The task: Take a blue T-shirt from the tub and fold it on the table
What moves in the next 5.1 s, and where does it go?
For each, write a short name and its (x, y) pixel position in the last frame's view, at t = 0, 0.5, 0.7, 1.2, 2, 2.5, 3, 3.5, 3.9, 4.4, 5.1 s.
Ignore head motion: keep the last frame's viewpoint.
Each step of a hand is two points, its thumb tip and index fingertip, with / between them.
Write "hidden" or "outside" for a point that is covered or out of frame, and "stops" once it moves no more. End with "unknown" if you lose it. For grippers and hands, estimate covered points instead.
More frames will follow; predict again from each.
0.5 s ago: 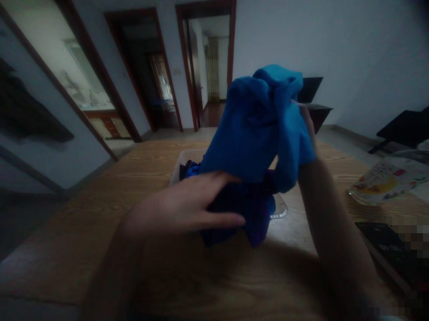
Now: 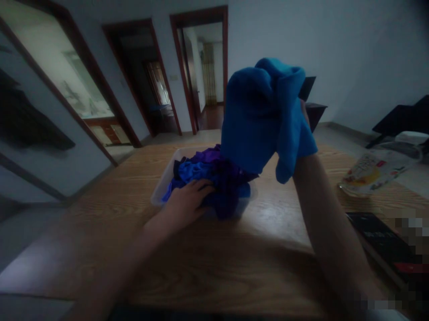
bright blue T-shirt with white print: (265, 116) (228, 216) (217, 245) (220, 245) (288, 246) (222, 275) (221, 266) (234, 277) (213, 296) (213, 229) (220, 240)
clear plastic tub of blue and purple clothes: (203, 187) (183, 165) (182, 168) (181, 172) (181, 172) (180, 171) (196, 164) (205, 165) stops
left hand: (206, 204)/(215, 191) (188, 172)/(191, 165) (195, 191)/(200, 181) (200, 267)/(202, 220) (189, 130)/(193, 143) (191, 178)/(188, 163) (200, 168)/(200, 162) unknown

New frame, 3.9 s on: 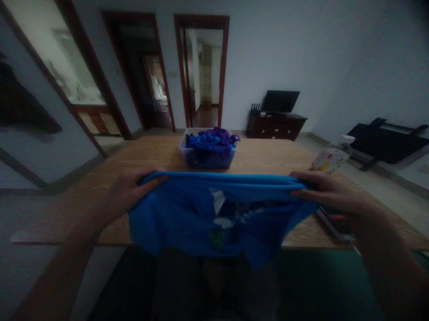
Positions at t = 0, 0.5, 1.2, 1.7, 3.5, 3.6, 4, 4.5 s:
bright blue T-shirt with white print: (221, 214) (214, 195) (218, 205) (218, 210) (202, 226) (207, 228) (219, 218) (215, 223)
left hand: (168, 175)/(167, 178) (186, 155)/(188, 147) (153, 245)/(172, 225) (172, 187)/(168, 177) (167, 292)/(177, 269) (212, 280)/(217, 239) (166, 229)/(168, 213) (211, 196)/(206, 184)
right hand: (285, 191)/(285, 189) (263, 164)/(256, 158) (294, 220)/(291, 221) (262, 188)/(253, 184) (262, 196)/(248, 188) (265, 193)/(252, 178) (266, 223)/(258, 211) (261, 188)/(261, 187)

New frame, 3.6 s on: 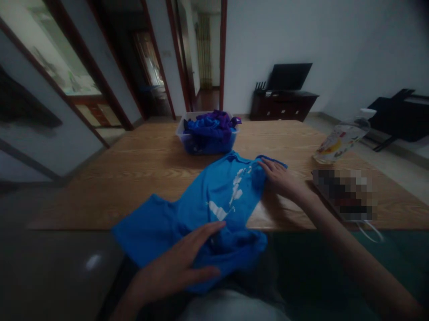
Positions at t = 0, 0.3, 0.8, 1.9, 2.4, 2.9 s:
bright blue T-shirt with white print: (208, 214) (220, 204) (217, 209) (225, 175) (225, 187) (224, 178)
left hand: (211, 263)/(217, 224) (168, 216)/(170, 201) (211, 183)/(207, 172) (195, 133)/(194, 132) (205, 144)/(202, 150) (187, 124)/(189, 130)
right hand: (268, 178)/(254, 163) (268, 207)/(259, 196) (264, 173)/(263, 172) (267, 99)/(270, 99) (248, 143)/(254, 145) (259, 122)/(262, 121)

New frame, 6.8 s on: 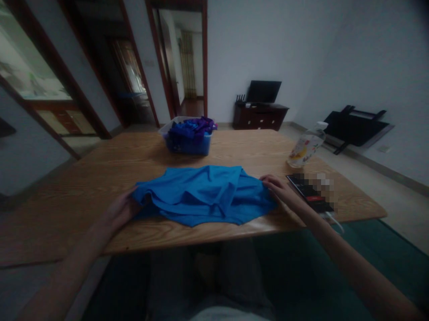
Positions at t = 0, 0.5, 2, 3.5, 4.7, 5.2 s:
right hand: (263, 183)/(260, 187) (240, 180)/(241, 181) (286, 193)/(285, 194) (238, 172)/(227, 165) (257, 200)/(251, 190) (266, 216)/(254, 210)

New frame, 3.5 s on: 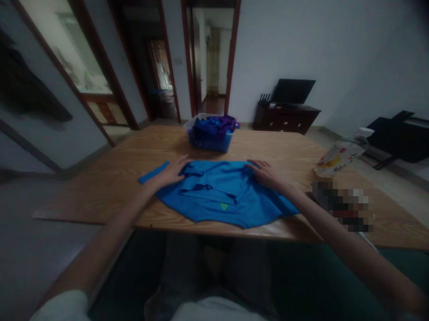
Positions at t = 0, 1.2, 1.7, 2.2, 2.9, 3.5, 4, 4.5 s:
bright blue T-shirt with white print: (218, 192) (225, 193) (222, 193) (224, 199) (223, 187) (226, 168) (225, 182) (224, 183)
left hand: (185, 175)/(192, 164) (184, 201)/(185, 185) (167, 212)/(164, 211) (197, 171)/(196, 163) (197, 209)/(198, 195) (187, 127)/(183, 125) (178, 202)/(180, 201) (157, 178)/(152, 173)
right hand: (256, 173)/(246, 165) (275, 204)/(269, 192) (284, 221)/(271, 214) (263, 170)/(259, 167) (263, 204)/(262, 194) (276, 128)/(274, 128) (278, 199)/(274, 197) (287, 187)/(284, 178)

